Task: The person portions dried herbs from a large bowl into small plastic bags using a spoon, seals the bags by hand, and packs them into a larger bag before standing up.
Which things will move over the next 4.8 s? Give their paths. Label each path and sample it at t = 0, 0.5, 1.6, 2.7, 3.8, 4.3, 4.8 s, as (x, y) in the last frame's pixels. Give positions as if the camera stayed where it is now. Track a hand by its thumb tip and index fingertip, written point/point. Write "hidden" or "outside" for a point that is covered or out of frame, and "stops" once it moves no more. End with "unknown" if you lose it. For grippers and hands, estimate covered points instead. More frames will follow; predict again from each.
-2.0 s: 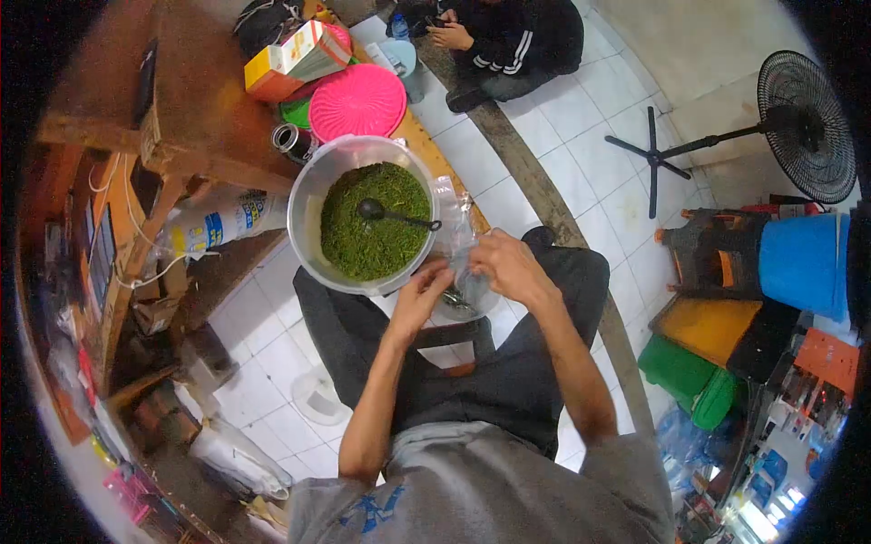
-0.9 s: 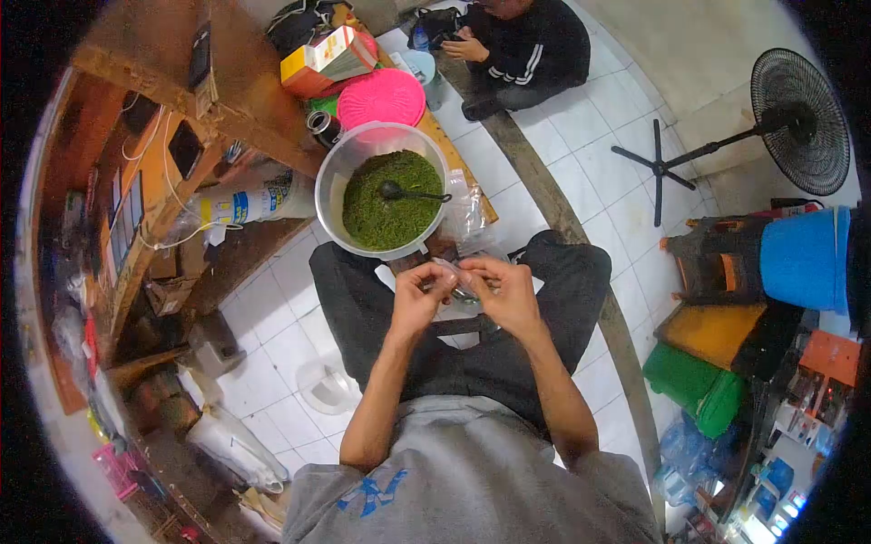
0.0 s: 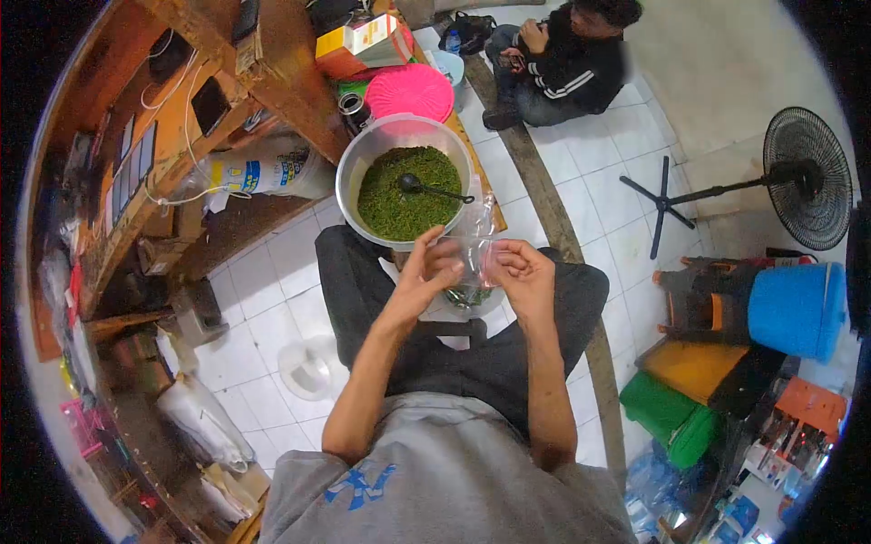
black plastic spoon: (429, 189) (429, 189) (421, 201) (433, 170) hidden hidden hidden
small clear plastic bag: (472, 260) (455, 269) (345, 266) (394, 173) (397, 193) (398, 182) (405, 181)
left hand: (454, 256)/(449, 235) (458, 290)/(444, 232) (364, 279)/(334, 245) (410, 182)/(383, 159) (394, 185)/(393, 169) (385, 174)/(393, 167) (389, 175)/(396, 167)
right hand: (489, 262)/(493, 250) (477, 283)/(478, 255) (450, 202)/(427, 197) (457, 194)/(448, 178) (408, 186)/(403, 177) (410, 184)/(408, 171) (421, 174)/(422, 146)

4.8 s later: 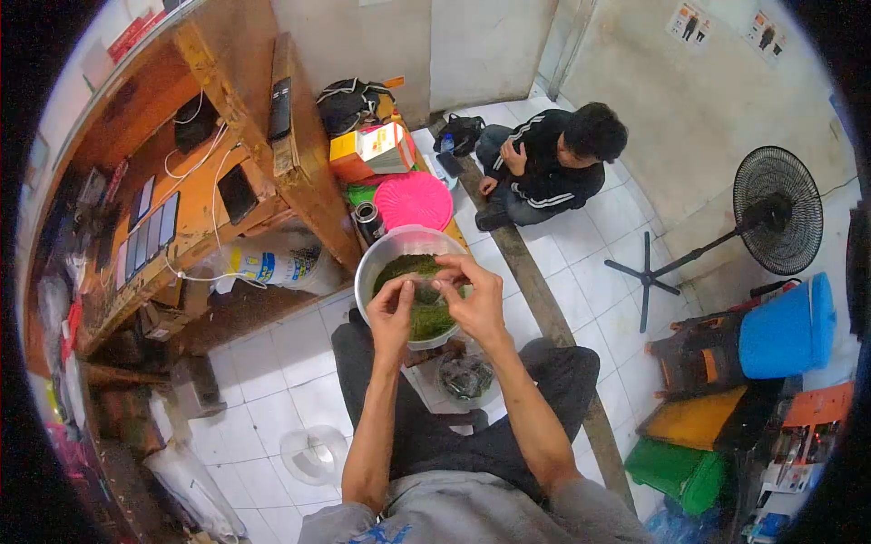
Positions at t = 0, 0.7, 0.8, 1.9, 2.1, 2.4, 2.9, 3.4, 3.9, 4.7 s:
small clear plastic bag: (425, 290) (433, 307) (431, 308) (465, 340) (474, 343) (481, 375) hidden hidden hidden hidden
small clear plastic bag: hidden hidden hidden hidden hidden hidden hidden (490, 307) (499, 378) (473, 383)
left hand: (410, 284)/(415, 277) (420, 295)/(422, 293) (417, 295)/(418, 294) (461, 328)/(462, 331) (463, 340)/(464, 341) (467, 364)/(463, 350) (421, 387)/(420, 375) (440, 387)/(441, 379) (488, 380)/(487, 386) (476, 385)/(473, 390)
right hand: (439, 284)/(440, 261) (431, 285)/(434, 268) (431, 277)/(434, 263) (475, 333)/(480, 310) (483, 344)/(488, 322) (493, 373)/(495, 361) (480, 313)/(486, 307) (497, 320)/(495, 313) (521, 377)/(517, 371) (485, 382)/(484, 368)

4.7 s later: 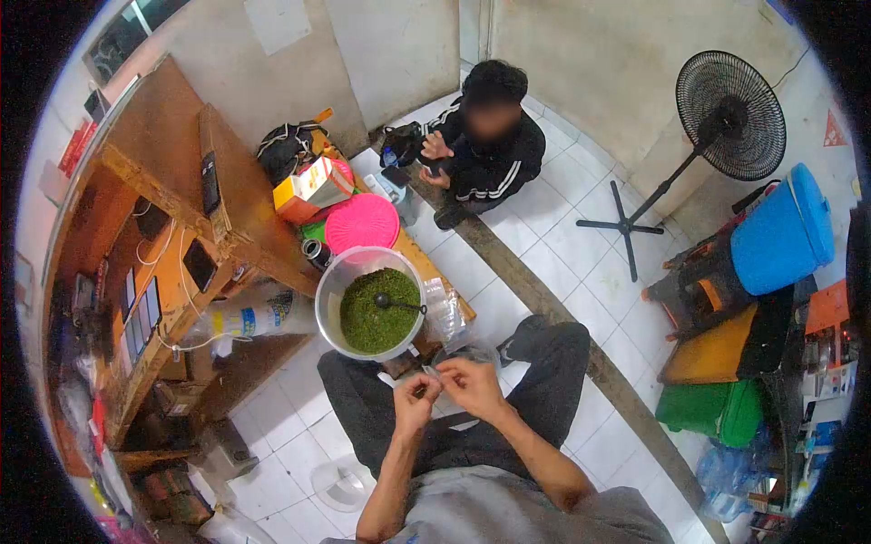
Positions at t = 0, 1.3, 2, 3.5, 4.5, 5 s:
small clear plastic bag: (435, 379) (432, 394) (448, 405) (446, 401) (343, 406) (340, 411)
left hand: (440, 381)/(438, 386) (431, 399)/(411, 365) (459, 419)/(446, 387) (456, 408)/(440, 384) (322, 409)/(328, 390) (317, 414)/(325, 395)
right hand: (444, 377)/(442, 364) (450, 401)/(444, 382) (459, 406)/(455, 393) (546, 341)/(553, 330) (536, 329)/(544, 324) (509, 328)/(515, 323)

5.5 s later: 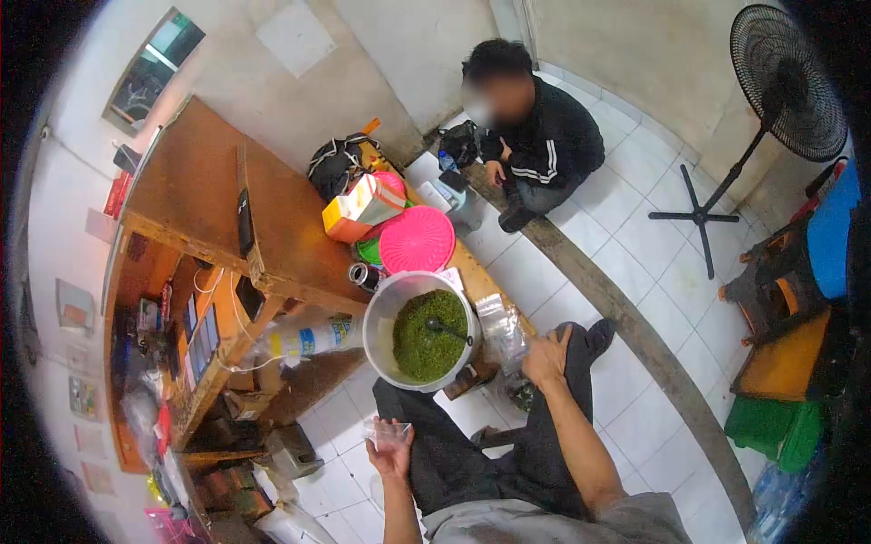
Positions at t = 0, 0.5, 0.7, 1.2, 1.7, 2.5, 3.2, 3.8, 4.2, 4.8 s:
right hand: (531, 354)/(533, 342) (514, 357)/(517, 347) (510, 366)/(514, 357) (519, 359)/(525, 353) stops

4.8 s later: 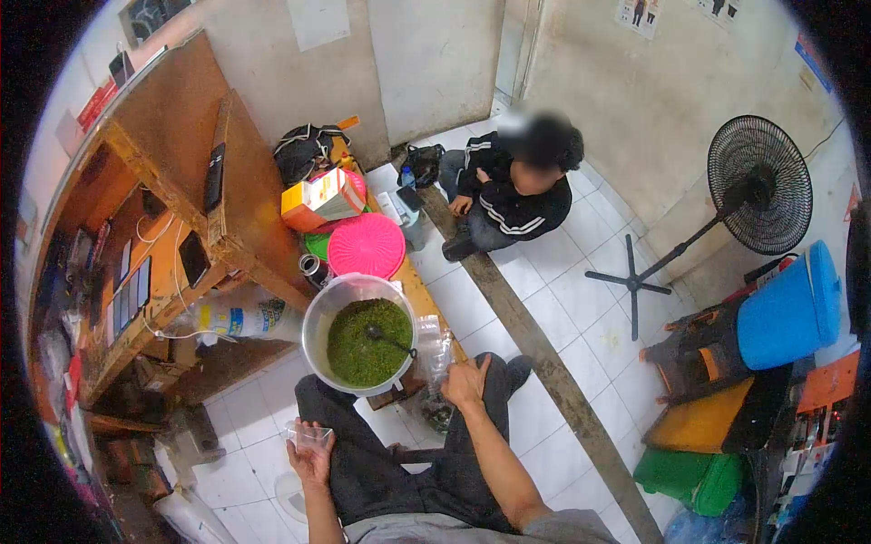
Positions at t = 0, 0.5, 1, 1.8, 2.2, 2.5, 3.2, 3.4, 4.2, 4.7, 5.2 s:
small clear plastic bag: (309, 437) (309, 437) (310, 436) (322, 473) (336, 502) (342, 503) (320, 512) (319, 507) (300, 512) (283, 535) (245, 531)
left hand: (285, 440)/(295, 418) (285, 441)/(295, 418) (283, 439)/(295, 418) (298, 476)/(311, 454) (314, 499)/(329, 481) (322, 502)/(333, 485) (303, 511)/(309, 495) (302, 508)/(309, 492) (288, 519)/(297, 501) (277, 543)/(288, 531) (246, 541)/(251, 532)
right hand: (448, 381)/(451, 374) (448, 383)/(453, 377) (448, 383)/(451, 375) (458, 428)/(464, 425) (453, 469)/(461, 461) (463, 477)/(468, 469) (480, 494)/(492, 470) (468, 496)/(483, 466) (437, 457)/(453, 452) (379, 490)/(392, 481) (240, 427)/(248, 420)

